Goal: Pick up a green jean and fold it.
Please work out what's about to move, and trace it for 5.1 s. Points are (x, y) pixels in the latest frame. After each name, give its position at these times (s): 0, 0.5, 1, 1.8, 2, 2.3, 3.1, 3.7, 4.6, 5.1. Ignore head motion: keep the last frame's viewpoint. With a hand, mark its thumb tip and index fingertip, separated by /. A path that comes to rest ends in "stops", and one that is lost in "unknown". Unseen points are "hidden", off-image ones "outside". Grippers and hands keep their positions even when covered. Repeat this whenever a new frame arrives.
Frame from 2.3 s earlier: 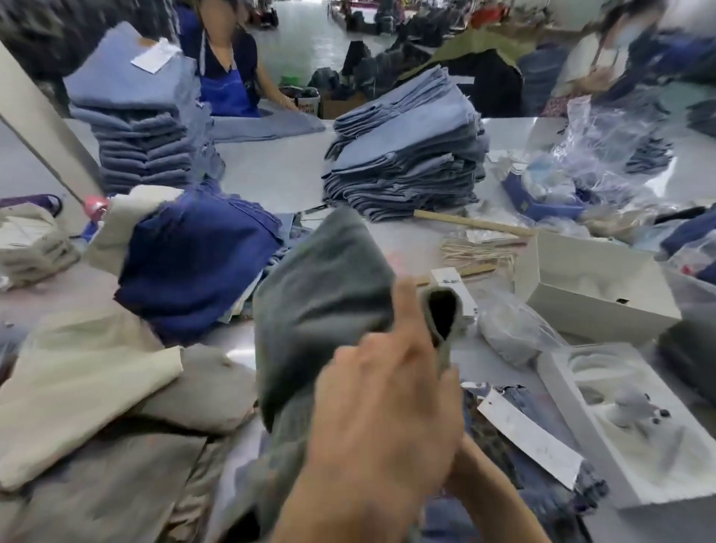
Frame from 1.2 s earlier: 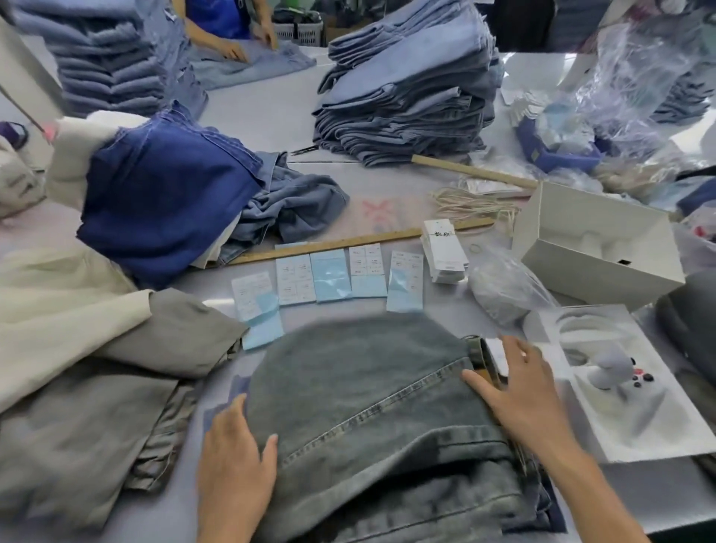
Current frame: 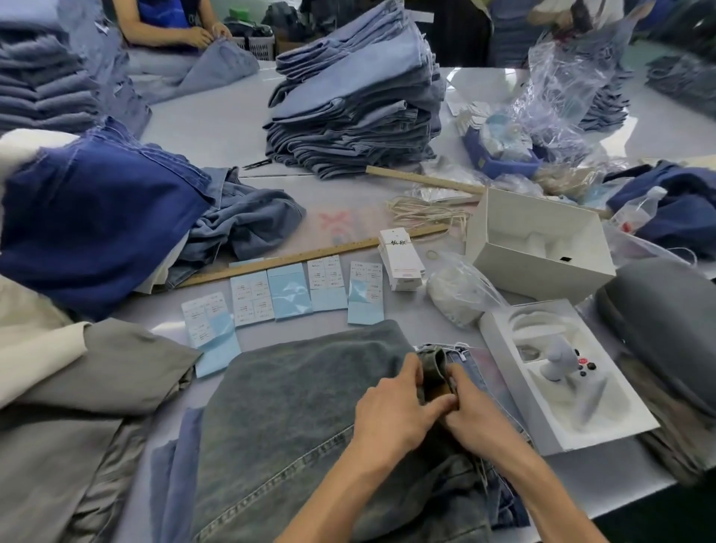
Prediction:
green jeans: (336, 442) (338, 449) (279, 434) (245, 444) (238, 454) (257, 446) (234, 444) (193, 467) (69, 455) (359, 364)
left hand: (456, 394)/(418, 382) (283, 418)/(285, 387) outside/(5, 471) (49, 485)/(63, 444) outside/(6, 445) (245, 492)/(243, 460) (88, 479)/(58, 462) (37, 492)/(56, 497) (64, 411)/(78, 374) (262, 320)/(288, 293)
right hand: (441, 416)/(425, 377) (406, 417)/(412, 417) (485, 344)/(484, 337) (347, 333)/(358, 327) (380, 321)/(382, 313) (362, 320)/(368, 313) (308, 318)/(317, 317) outside/(88, 474) (68, 466)/(111, 413) (290, 274)/(288, 267)

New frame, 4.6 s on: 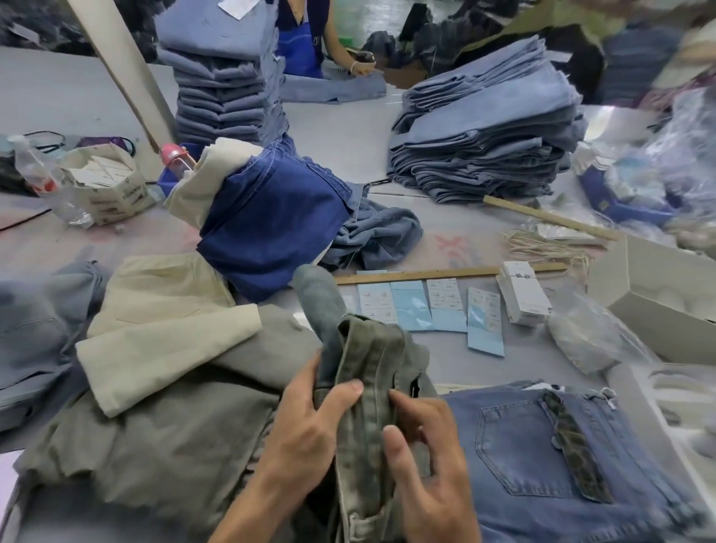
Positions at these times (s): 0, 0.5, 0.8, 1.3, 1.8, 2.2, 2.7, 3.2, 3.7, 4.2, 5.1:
green jeans: (369, 420) (675, 402) (535, 458) (531, 451) (504, 480) (515, 469) (527, 476) (517, 479) (516, 474) (515, 477) (506, 472)
left hand: (359, 383)/(365, 354) (554, 341)/(531, 317) (418, 423)/(425, 419) (440, 405)/(422, 394) (396, 450)/(353, 414) (426, 448)/(379, 418) (433, 486)/(459, 448) (428, 454)/(429, 444) (461, 498)/(444, 447) (499, 495)/(439, 431) (537, 446)/(530, 432)
right hand: (387, 430)/(388, 392) (631, 309)/(612, 301) (469, 447)/(467, 429) (602, 399)/(612, 400) (621, 478)/(645, 439) (554, 453)/(553, 406) (452, 459)/(459, 440) (484, 426)/(476, 433) (526, 469)/(511, 448) (507, 476)/(503, 479) (529, 451)/(527, 447)

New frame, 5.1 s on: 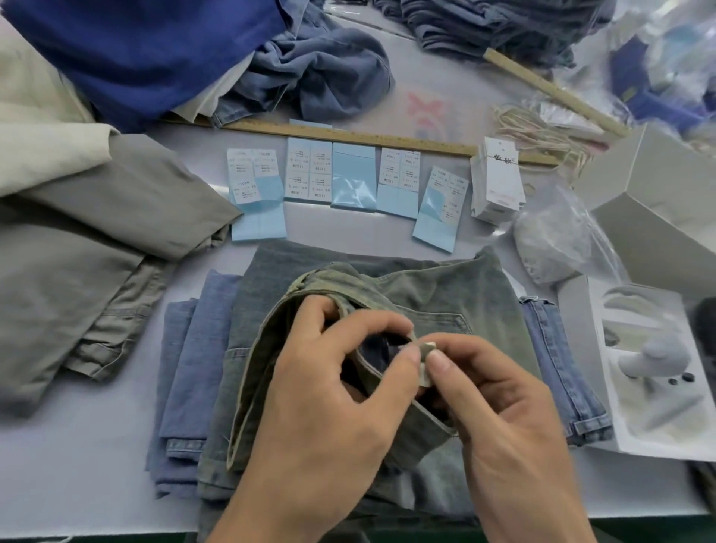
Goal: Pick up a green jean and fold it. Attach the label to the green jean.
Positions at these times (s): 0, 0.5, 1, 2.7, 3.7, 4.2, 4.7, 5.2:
green jeans: (375, 381) (382, 379) (378, 378) (397, 283) stops
left hand: (425, 351)/(423, 331) (405, 321)/(402, 326) (420, 330)/(418, 339) (378, 260)/(373, 269) (424, 181)/(418, 177) (421, 185)/(417, 182) (420, 179)/(413, 182) (410, 166)/(411, 174)
right hand: (413, 356)/(412, 350) (414, 377)/(435, 329) (433, 379)/(422, 352) (429, 162)/(417, 156) (433, 188)/(422, 176) (434, 188)/(421, 177) (431, 185)/(422, 177) (409, 195)/(422, 173)

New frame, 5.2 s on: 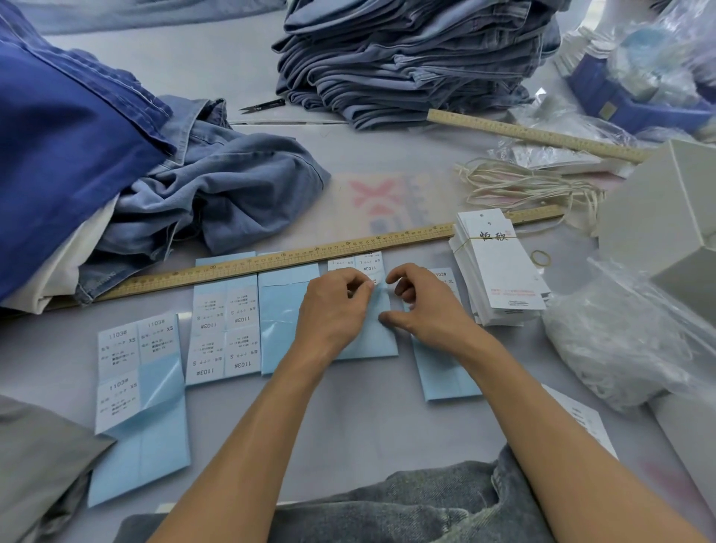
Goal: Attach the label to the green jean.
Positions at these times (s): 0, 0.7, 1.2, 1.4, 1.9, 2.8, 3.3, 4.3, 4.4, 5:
small white sticker label: (374, 297) (374, 297) (374, 297) (374, 297) (374, 297) (374, 297) (371, 298) (377, 285) (378, 283) (377, 277)
left hand: (368, 280)/(372, 290) (353, 297)/(366, 289) (339, 286)/(336, 274) (338, 288)/(335, 277) (369, 300)/(362, 280) (366, 302)/(347, 275) (363, 309)/(353, 296) (358, 302)/(359, 293) (362, 300)/(359, 292) (365, 290)/(360, 292)
right hand: (379, 316)/(388, 282) (386, 289)/(388, 271) (387, 285)/(385, 271) (386, 285)/(387, 277) (385, 288)/(382, 276) (393, 286)/(382, 269) (368, 308)/(362, 289) (382, 284)/(390, 270) (378, 290)/(390, 271) (384, 284)/(387, 265)

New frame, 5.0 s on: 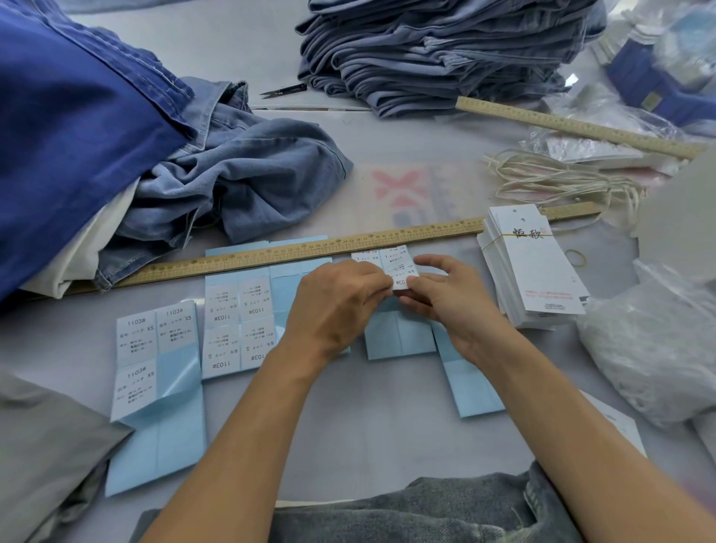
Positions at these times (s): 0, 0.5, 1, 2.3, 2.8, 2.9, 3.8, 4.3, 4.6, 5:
small white sticker label: (402, 273) (403, 273) (402, 273) (387, 266) (377, 242) (379, 239) (447, 278) (444, 309) (449, 334) (432, 334)
white hang tag with black characters: (535, 259) (535, 259) (535, 259) (535, 259) (535, 259) (535, 259) (541, 247) (552, 249) (545, 260) (555, 271)
left hand: (389, 286)/(384, 288) (387, 285)/(389, 290) (385, 278)/(382, 281) (366, 256)/(368, 259) (355, 247)/(359, 250) (358, 246)/(364, 249) (425, 283)/(429, 281) (418, 303)/(418, 304) (422, 317)/(417, 318) (415, 348)/(410, 344)
right hand: (409, 281)/(412, 260) (390, 293)/(406, 257) (389, 298)/(407, 255) (389, 302)/(407, 261) (400, 302)/(415, 260) (419, 282)/(425, 250) (558, 317)/(557, 307) (576, 272)/(587, 283) (539, 305)/(578, 307) (580, 311)/(577, 309)

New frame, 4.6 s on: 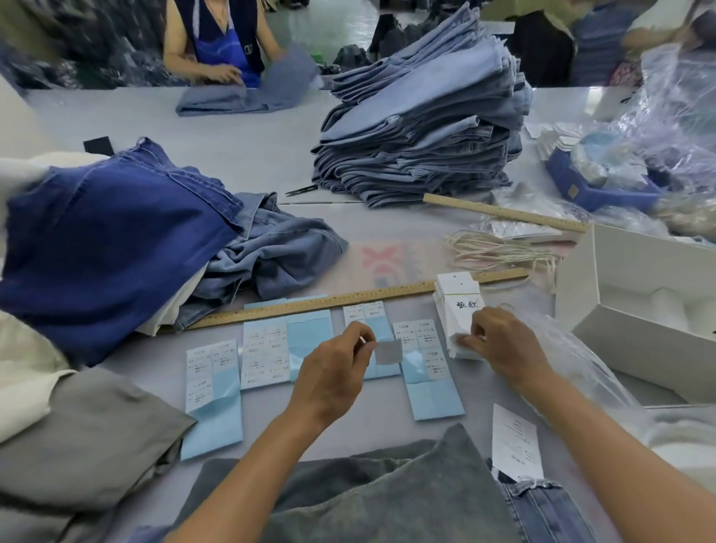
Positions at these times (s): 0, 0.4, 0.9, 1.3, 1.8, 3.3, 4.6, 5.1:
small white sticker label: (387, 352) (377, 352) (364, 365) (317, 445) outside outside outside outside
white hang tag with black characters: (462, 310) (468, 317) (461, 336) outside outside outside outside outside
left hand: (371, 341)/(369, 342) (367, 359)/(365, 358) (347, 363)/(345, 360) (295, 445)/(294, 444) outside outside/(342, 482) outside (400, 534)/(389, 498)
right hand: (461, 340)/(482, 340) (485, 343)/(484, 342) (498, 339)/(492, 339) outside outside outside outside (482, 483)/(477, 480)

